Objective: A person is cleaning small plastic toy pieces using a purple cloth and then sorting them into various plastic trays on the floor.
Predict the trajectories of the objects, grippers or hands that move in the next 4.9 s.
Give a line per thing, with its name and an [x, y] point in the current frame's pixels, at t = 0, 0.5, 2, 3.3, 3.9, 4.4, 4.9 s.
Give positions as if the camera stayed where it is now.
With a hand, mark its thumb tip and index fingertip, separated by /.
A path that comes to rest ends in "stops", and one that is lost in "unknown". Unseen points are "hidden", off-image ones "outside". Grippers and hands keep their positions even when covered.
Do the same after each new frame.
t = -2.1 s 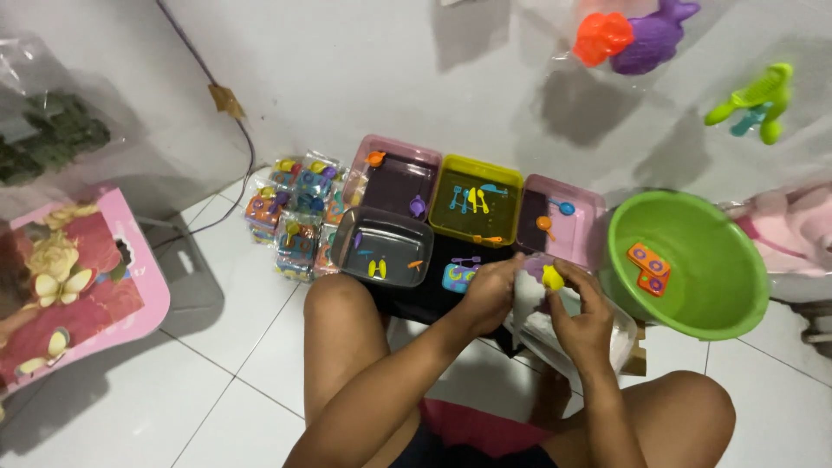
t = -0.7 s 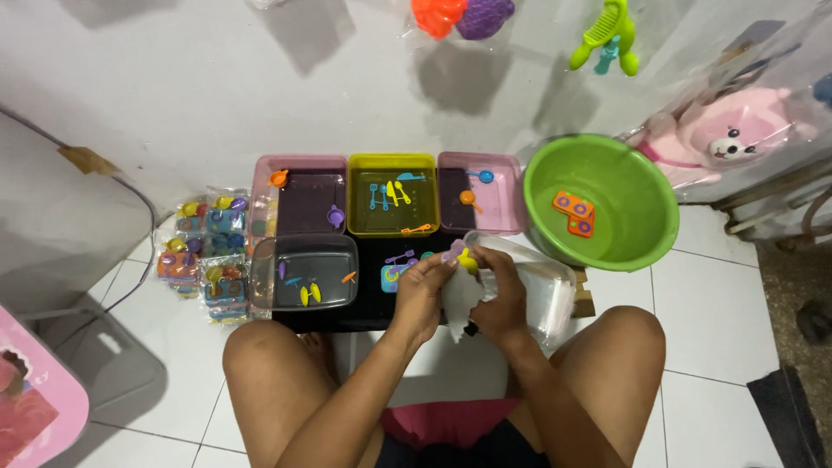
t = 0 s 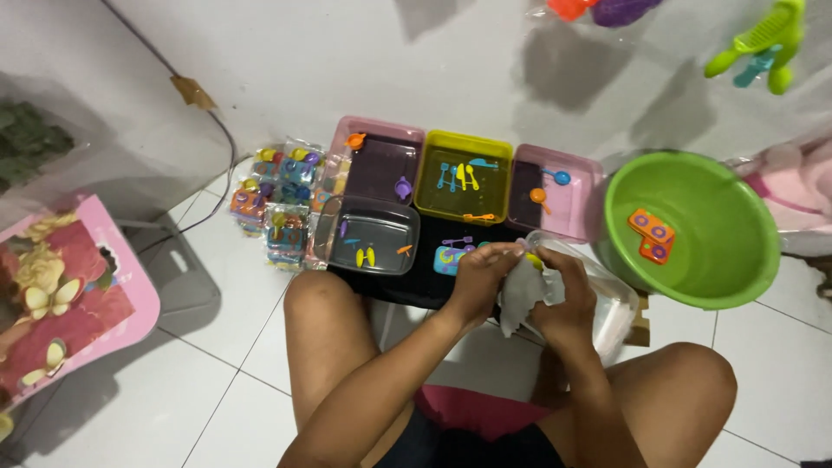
purple cloth: [524, 289] [539, 270] [547, 280] [557, 267] [545, 268] [545, 265] [538, 261]
yellow toy cup: [534, 261] [531, 265] [537, 257] [527, 261] [526, 258] [529, 243] [512, 266]
left hand: [523, 253]/[521, 246] [526, 256]/[524, 243] [529, 278]/[541, 248] [527, 264]/[532, 248] [523, 261]/[530, 250] [523, 253]/[518, 231] [511, 265]/[520, 249]
right hand: [542, 308]/[540, 250] [541, 295]/[547, 243] [542, 265]/[556, 266] [526, 279]/[551, 272] [532, 271]/[548, 280] [545, 266]/[557, 285] [526, 267]/[533, 293]

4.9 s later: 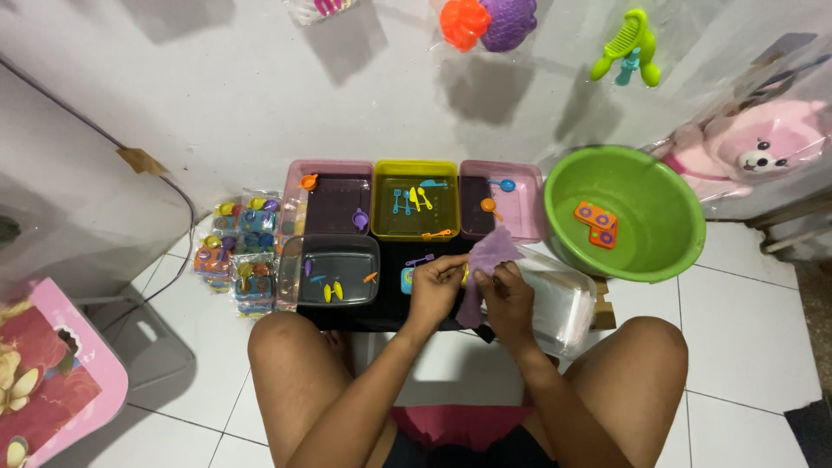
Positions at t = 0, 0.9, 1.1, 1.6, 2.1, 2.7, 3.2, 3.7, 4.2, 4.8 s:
purple cloth: [485, 265] [473, 281] [479, 277] [480, 265] [483, 277] [486, 245] [476, 279] [483, 257] [473, 260] [519, 256]
yellow toy cup: [465, 274] [468, 274] [473, 277] [464, 263] [476, 254] [471, 257] [478, 268] [458, 255] [448, 247] [436, 269]
left hand: [464, 274]/[470, 257] [474, 275]/[471, 253] [478, 278]/[473, 254] [463, 262]/[466, 259] [466, 270]/[469, 239] [476, 270]/[476, 244] [476, 282]/[482, 256] [466, 267]/[457, 241] [452, 261]/[449, 236] [429, 264]/[428, 263]
right hand: [474, 272]/[486, 296] [484, 268]/[483, 278] [484, 264]/[485, 276] [478, 270]/[481, 277] [489, 263]/[484, 272] [478, 273]/[477, 275] [492, 280]/[483, 271] [484, 272]/[480, 293] [483, 267]/[477, 287] [550, 253]/[542, 258]

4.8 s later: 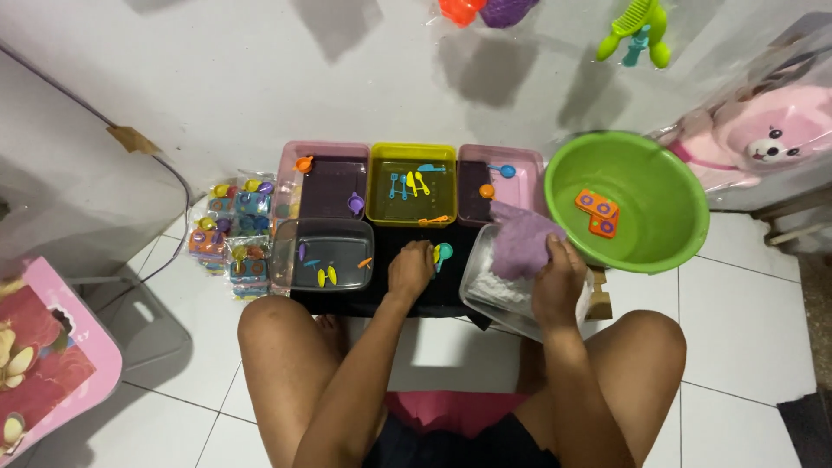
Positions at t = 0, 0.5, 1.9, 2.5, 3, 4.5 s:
purple cloth: [520, 242] [447, 234] [185, 192] [200, 191] [215, 190] [463, 236]
yellow toy cup: [435, 254] hidden [418, 256] stops
left hand: [429, 248]/[428, 248] [431, 235]/[441, 232] [134, 193]/[152, 184] [166, 185]/[180, 186] [182, 178]/[199, 187] [460, 208]/[467, 225]
right hand: [553, 239]/[544, 244] [473, 231]/[468, 218] [327, 253]/[324, 247] [329, 252]/[324, 247] [336, 264]/[332, 265] [457, 255]/[450, 253]

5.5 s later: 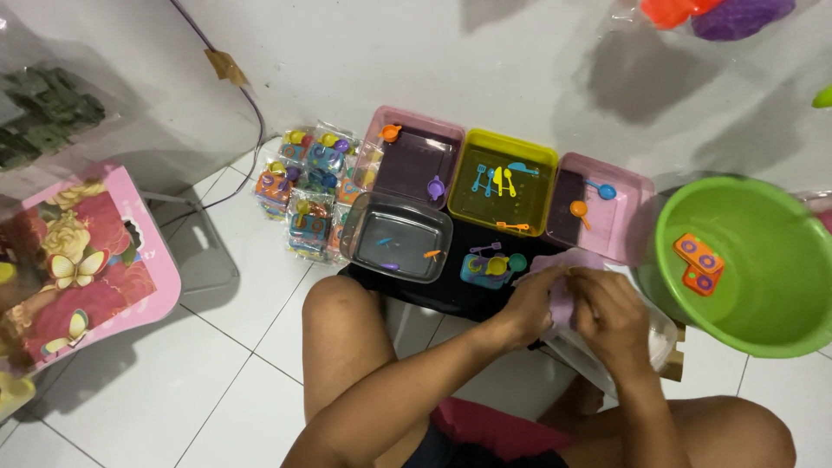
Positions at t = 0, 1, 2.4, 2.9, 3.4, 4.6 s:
purple cloth: [560, 289] [565, 287] [561, 268] [566, 271] [550, 244] [364, 142]
pair of yellow toy knives: hidden [579, 274] hidden hidden [588, 265] [502, 280]
left hand: [557, 303]/[568, 271] [578, 286]/[578, 267] [569, 253]/[573, 267] [575, 255]/[576, 268] [562, 258]/[556, 226] [334, 137]/[353, 144]
right hand: [579, 284]/[569, 284] [587, 285]/[575, 286] [565, 287]/[558, 286] [578, 279]/[576, 277] [584, 278]/[599, 266] [419, 230]/[418, 242]

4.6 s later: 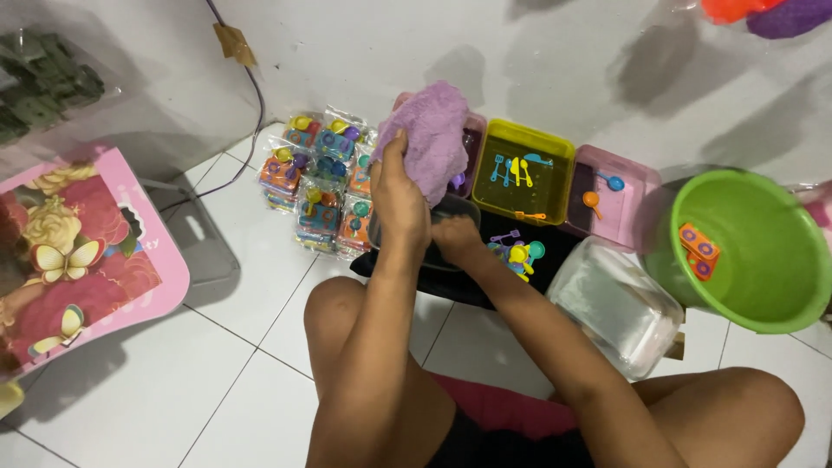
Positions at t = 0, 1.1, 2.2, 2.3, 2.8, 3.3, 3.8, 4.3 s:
purple cloth: [429, 137] [574, 236] [587, 266] [587, 270] [598, 268] [578, 258] [571, 219] [444, 197]
left hand: [404, 131]/[413, 138] [582, 252]/[580, 238] [582, 266]/[590, 255] [579, 265]/[581, 258] [585, 240]/[572, 254] [567, 236]/[570, 245] [564, 205]/[560, 216] [458, 243]/[445, 216]
right hand: [441, 226]/[440, 237] [598, 250]/[596, 247] [617, 270]/[614, 267] [618, 269]/[619, 264] [604, 282]/[601, 278] [600, 280]/[596, 279] [593, 272]/[600, 264] [543, 273]/[541, 263]

